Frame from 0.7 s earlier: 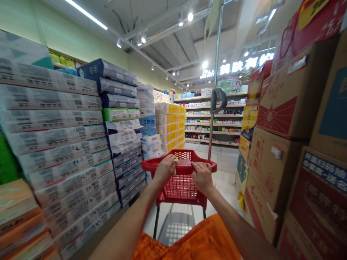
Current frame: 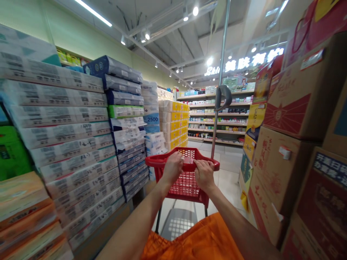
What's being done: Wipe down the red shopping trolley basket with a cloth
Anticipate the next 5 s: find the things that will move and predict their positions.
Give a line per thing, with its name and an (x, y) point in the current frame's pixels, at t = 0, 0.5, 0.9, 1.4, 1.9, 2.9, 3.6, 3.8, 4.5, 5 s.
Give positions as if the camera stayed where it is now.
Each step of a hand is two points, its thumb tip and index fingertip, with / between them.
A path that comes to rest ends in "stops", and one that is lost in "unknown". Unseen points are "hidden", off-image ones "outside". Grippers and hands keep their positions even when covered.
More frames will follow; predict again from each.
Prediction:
small white cloth: hidden hidden (163, 157) (172, 156) (181, 157) (182, 162) (215, 157) (193, 161) (215, 156) (211, 158)
left hand: (182, 160)/(183, 155) (172, 160)/(174, 155) (162, 158)/(165, 154) (170, 159)/(173, 155) (178, 160)/(180, 155) (177, 169)/(174, 156) (178, 167)/(176, 157) stops
right hand: (197, 168)/(192, 161) (199, 167)/(193, 161) (199, 167)/(193, 161) (199, 168)/(194, 161) (199, 168)/(193, 161) (185, 166)/(181, 162) (214, 161)/(209, 157) (201, 166)/(195, 161) (214, 160)/(210, 155) (211, 160)/(206, 156)

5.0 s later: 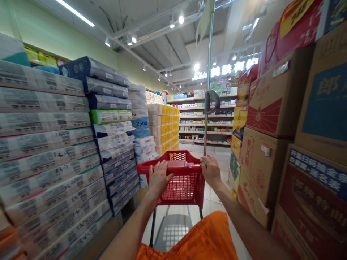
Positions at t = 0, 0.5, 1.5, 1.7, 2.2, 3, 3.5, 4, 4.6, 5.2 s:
small white cloth: (203, 160) (192, 163) (188, 163) (200, 159) (193, 163) (203, 159) (198, 161) (194, 162) (178, 163) (184, 161)
left hand: (172, 173)/(169, 162) (172, 173)/(169, 162) (173, 173)/(169, 162) (175, 173)/(169, 161) (173, 173)/(170, 160) (176, 174)/(175, 163) (177, 173)/(177, 163) (179, 173)/(179, 162) (170, 172)/(165, 163) (170, 172)/(167, 169)
right hand: (202, 163)/(198, 159) (197, 166)/(191, 162) (195, 167)/(188, 162) (202, 163)/(196, 159) (199, 165)/(194, 161) (205, 162)/(200, 159) (201, 163)/(196, 160) (200, 165)/(194, 161) (185, 168)/(178, 162) (191, 162)/(185, 159)

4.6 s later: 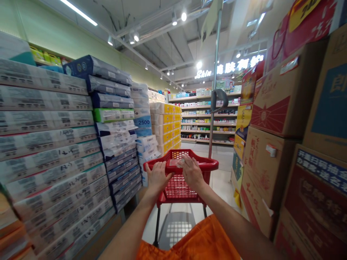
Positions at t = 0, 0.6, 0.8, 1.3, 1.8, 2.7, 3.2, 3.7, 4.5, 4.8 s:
red shopping trolley: (181, 178) (183, 179) (182, 181) (174, 179) (168, 182) (158, 185) (158, 185) (160, 183) stops
small white cloth: (181, 162) (186, 161) (187, 162) (199, 158) (198, 169) (192, 163) (190, 164) (181, 167) (186, 165) (173, 172)
left hand: (172, 171)/(167, 162) (172, 172)/(169, 168) (179, 177)/(176, 169) (187, 184)/(183, 170) (178, 192)/(177, 173) (157, 196)/(157, 180) (151, 200)/(152, 184) (148, 202)/(150, 185) stops
right hand: (188, 168)/(180, 162) (193, 161)/(187, 158) (191, 164)/(184, 161) (205, 160)/(198, 160) (202, 170)/(194, 168) (198, 165)/(191, 162) (191, 168)/(185, 164) (185, 170)/(179, 167) (186, 167)/(181, 164) (180, 172)/(174, 170)

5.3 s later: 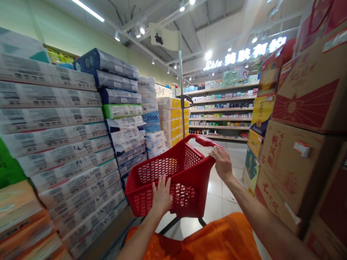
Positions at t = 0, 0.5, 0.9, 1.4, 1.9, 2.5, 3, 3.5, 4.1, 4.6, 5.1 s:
red shopping trolley: (172, 179) (172, 178) (168, 178) (166, 175) (172, 172) (172, 178) (167, 178) stops
small white cloth: (212, 152) (214, 164) (194, 188) (205, 170) (198, 178) (197, 176) (192, 186) (201, 172) (206, 158) (203, 161) (198, 169)
left hand: (167, 194)/(169, 178) (176, 195)/(177, 181) (194, 186)/(198, 185) (179, 181)/(180, 170) (179, 179)/(180, 170) (171, 186)/(174, 172) unknown
right hand: (214, 159)/(208, 154) (216, 172)/(210, 166) (196, 199)/(193, 185) (208, 176)/(202, 169) (203, 179)/(196, 175) (200, 179)/(193, 175) (196, 190)/(189, 182) (206, 178)/(199, 171) (208, 166)/(202, 160) (206, 167)/(201, 161) (200, 176)/(194, 171)

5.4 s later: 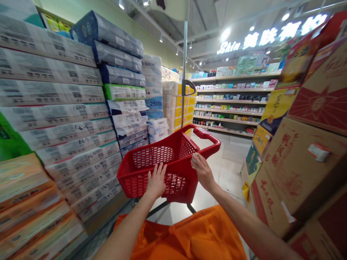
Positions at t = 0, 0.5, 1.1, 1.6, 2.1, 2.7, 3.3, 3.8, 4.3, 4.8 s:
small white cloth: (194, 160) (176, 163) (139, 190) (134, 186) (155, 172) (172, 189) (180, 169) (201, 158) (201, 162) (178, 158)
left hand: (161, 183)/(165, 165) (151, 192)/(156, 175) (116, 213)/(121, 192) (115, 214)/(118, 193) (138, 204)/(142, 184) (154, 200)/(157, 181) (167, 195)/(172, 178) (175, 191)/(180, 175) (173, 187)/(178, 170) (153, 186)/(153, 168)
right hand: (195, 168)/(189, 163) (179, 173)/(172, 168) (138, 197)/(133, 196) (136, 196)/(131, 194) (156, 184)/(150, 180) (172, 192)/(167, 189) (183, 179)/(177, 174) (202, 165)/(195, 159) (206, 164)/(199, 158) (182, 161)/(176, 160)

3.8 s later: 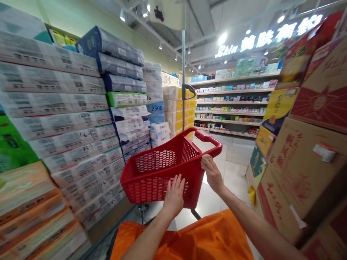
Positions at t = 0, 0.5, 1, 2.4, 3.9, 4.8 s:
red shopping trolley: (168, 170) (168, 170) (168, 170) (178, 166) (183, 164) (184, 163)
small white cloth: (204, 160) (204, 165) (181, 162) (172, 170) (190, 179) (189, 179)
left hand: (179, 195)/(184, 178) (176, 191)/(181, 174) (157, 191)/(156, 172) (156, 196)/(157, 177) (165, 198)/(169, 180) (165, 197)/(166, 178)
right hand: (205, 168)/(198, 162) (209, 167)/(201, 161) (185, 164)/(179, 163) (175, 172)/(170, 172) (192, 184)/(186, 177) (191, 184)/(184, 176)

